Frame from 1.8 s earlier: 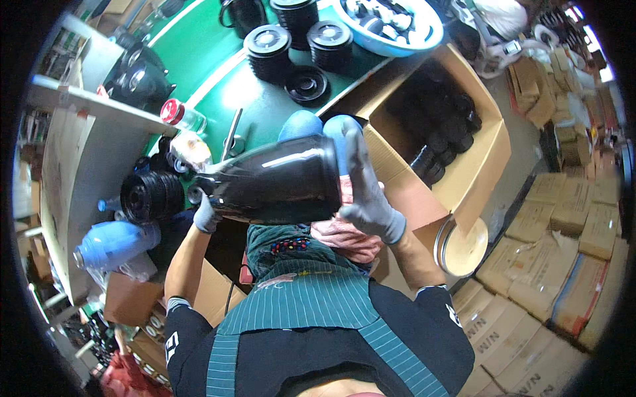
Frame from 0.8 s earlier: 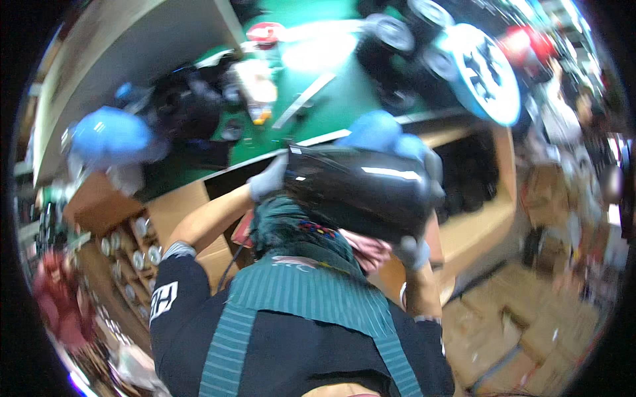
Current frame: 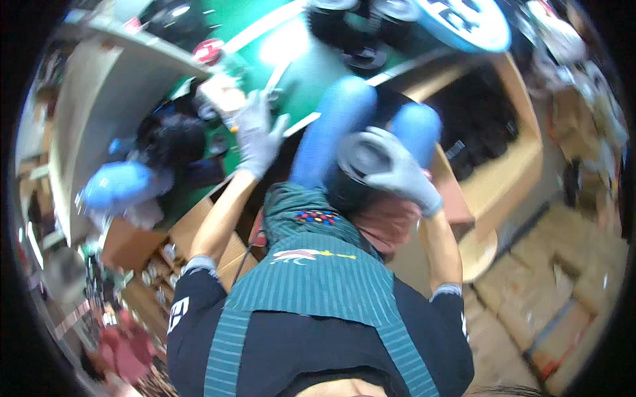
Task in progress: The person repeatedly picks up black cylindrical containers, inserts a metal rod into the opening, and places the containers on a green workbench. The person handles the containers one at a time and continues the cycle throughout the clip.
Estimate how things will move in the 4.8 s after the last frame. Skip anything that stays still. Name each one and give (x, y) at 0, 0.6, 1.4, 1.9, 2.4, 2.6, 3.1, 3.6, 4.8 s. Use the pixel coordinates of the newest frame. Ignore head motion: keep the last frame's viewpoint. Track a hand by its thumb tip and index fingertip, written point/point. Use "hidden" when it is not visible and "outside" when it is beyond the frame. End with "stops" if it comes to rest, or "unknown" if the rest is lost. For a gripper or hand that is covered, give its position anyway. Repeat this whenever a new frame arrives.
black thermos jug: (350, 185) (342, 194) (338, 208) (338, 208) (338, 208) (338, 208) (338, 208) (338, 208) (316, 118)
metal T-handle wrench: (275, 81) (335, 109) (354, 163) (361, 161) (348, 174) (350, 169) (352, 156) (340, 146) (281, 92)
round black base cap: (364, 159) (355, 158) (350, 179) (348, 172) (343, 173) (346, 175) (355, 181) (338, 178) hidden
left hand: (286, 118)/(268, 89) (320, 128)/(321, 100) (340, 133)/(343, 104) (441, 133)/(441, 156) (319, 93)/(327, 77) (362, 177)/(344, 163) (362, 154)/(341, 162) (334, 129)/(330, 131) (279, 171)/(260, 139)
right hand: (365, 181)/(365, 136) (416, 145)/(386, 111) (408, 150)/(386, 154) (296, 243)/(311, 232) (414, 91)/(356, 73) (406, 87)/(351, 73) (339, 134)/(342, 128) (364, 152)/(368, 134) (379, 112)/(366, 98)

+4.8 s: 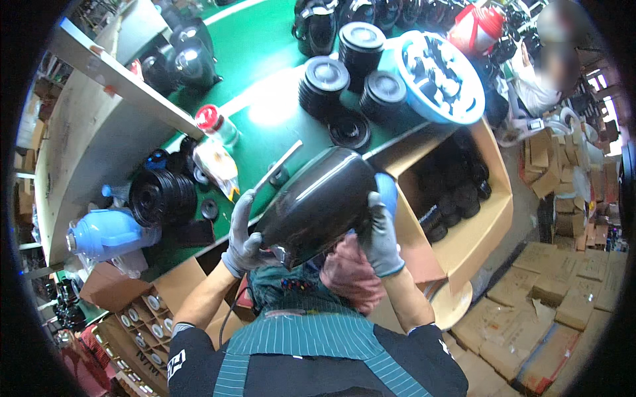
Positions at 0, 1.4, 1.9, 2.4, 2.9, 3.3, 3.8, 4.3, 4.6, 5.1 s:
black thermos jug: (314, 206) (284, 33) stops
black thermos jug: (195, 66) (231, 49) (315, 218) (307, 207) (272, 197) (278, 193) (294, 217) (300, 240) (304, 243) (317, 229)
round black base cap: (385, 87) (385, 87) (385, 87) (385, 87) (385, 87) (379, 92) (343, 209) (350, 238) (354, 243) (372, 224)
left hand: (276, 249)/(262, 221) (216, 79)/(216, 65) (255, 225)/(262, 192) (267, 212)/(267, 190) (263, 207)/(267, 197) (285, 210)/(291, 201) (295, 227)/(303, 219) (306, 248)/(315, 241) (304, 244)/(313, 235) (268, 214)/(277, 192)
right hand: (368, 198)/(356, 183) (311, 162)/(313, 127) (342, 239)/(353, 213) (337, 228)/(349, 196) (362, 112)/(394, 92) (362, 124)/(382, 98) (341, 251)/(346, 208) (352, 275)/(355, 244) (352, 280)/(358, 246) (381, 233)/(363, 231)

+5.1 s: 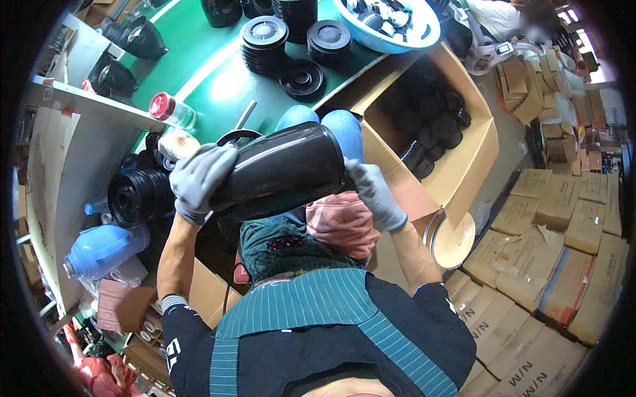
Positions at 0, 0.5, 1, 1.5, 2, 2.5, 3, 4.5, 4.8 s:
black thermos jug: (276, 173) (283, 190) (279, 186) (304, 193) (312, 204) (313, 224) stops
metal T-handle wrench: (241, 122) (241, 122) (241, 122) (241, 122) (236, 130) (321, 140) (308, 156) (323, 200) (317, 193)
round black base cap: (338, 159) (343, 174) (334, 176) (324, 177) (314, 179) (320, 176) hidden (307, 195) (306, 195)
left hand: (229, 173)/(231, 147) (243, 195)/(245, 169) (233, 185)/(232, 162) (266, 186)/(269, 166) (240, 146)/(230, 127) (309, 156)/(314, 134) (365, 216)/(341, 159) (288, 99)/(290, 87) (326, 196)/(309, 196)
right hand: (350, 165)/(334, 170) (333, 146)/(315, 141) (335, 152)/(318, 132) (380, 165)/(353, 134) (305, 171)/(302, 150) (390, 110)/(343, 97) (293, 116)/(274, 113) (347, 107)/(288, 114) (341, 98)/(293, 100)

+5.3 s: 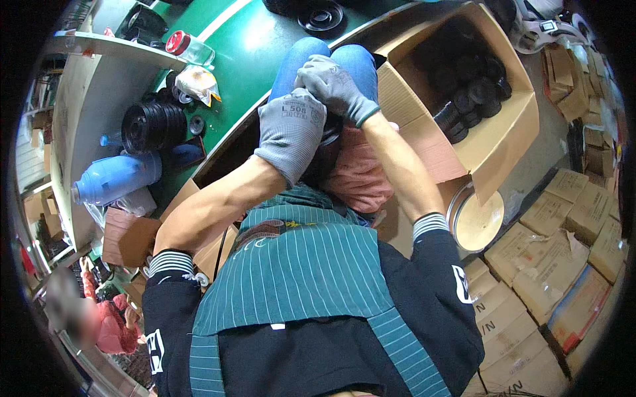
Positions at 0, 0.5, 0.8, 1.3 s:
black thermos jug: (326, 154) (326, 154) (326, 154) (306, 162)
metal T-handle wrench: (307, 107) (305, 103) (301, 103) (254, 63)
left hand: (324, 111)/(301, 111) (302, 114)/(287, 100) (293, 109)/(292, 87) (254, 77)/(246, 83)
right hand: (297, 81)/(298, 76) (317, 89)/(323, 87) (324, 105)/(318, 80) (300, 159)/(327, 111)

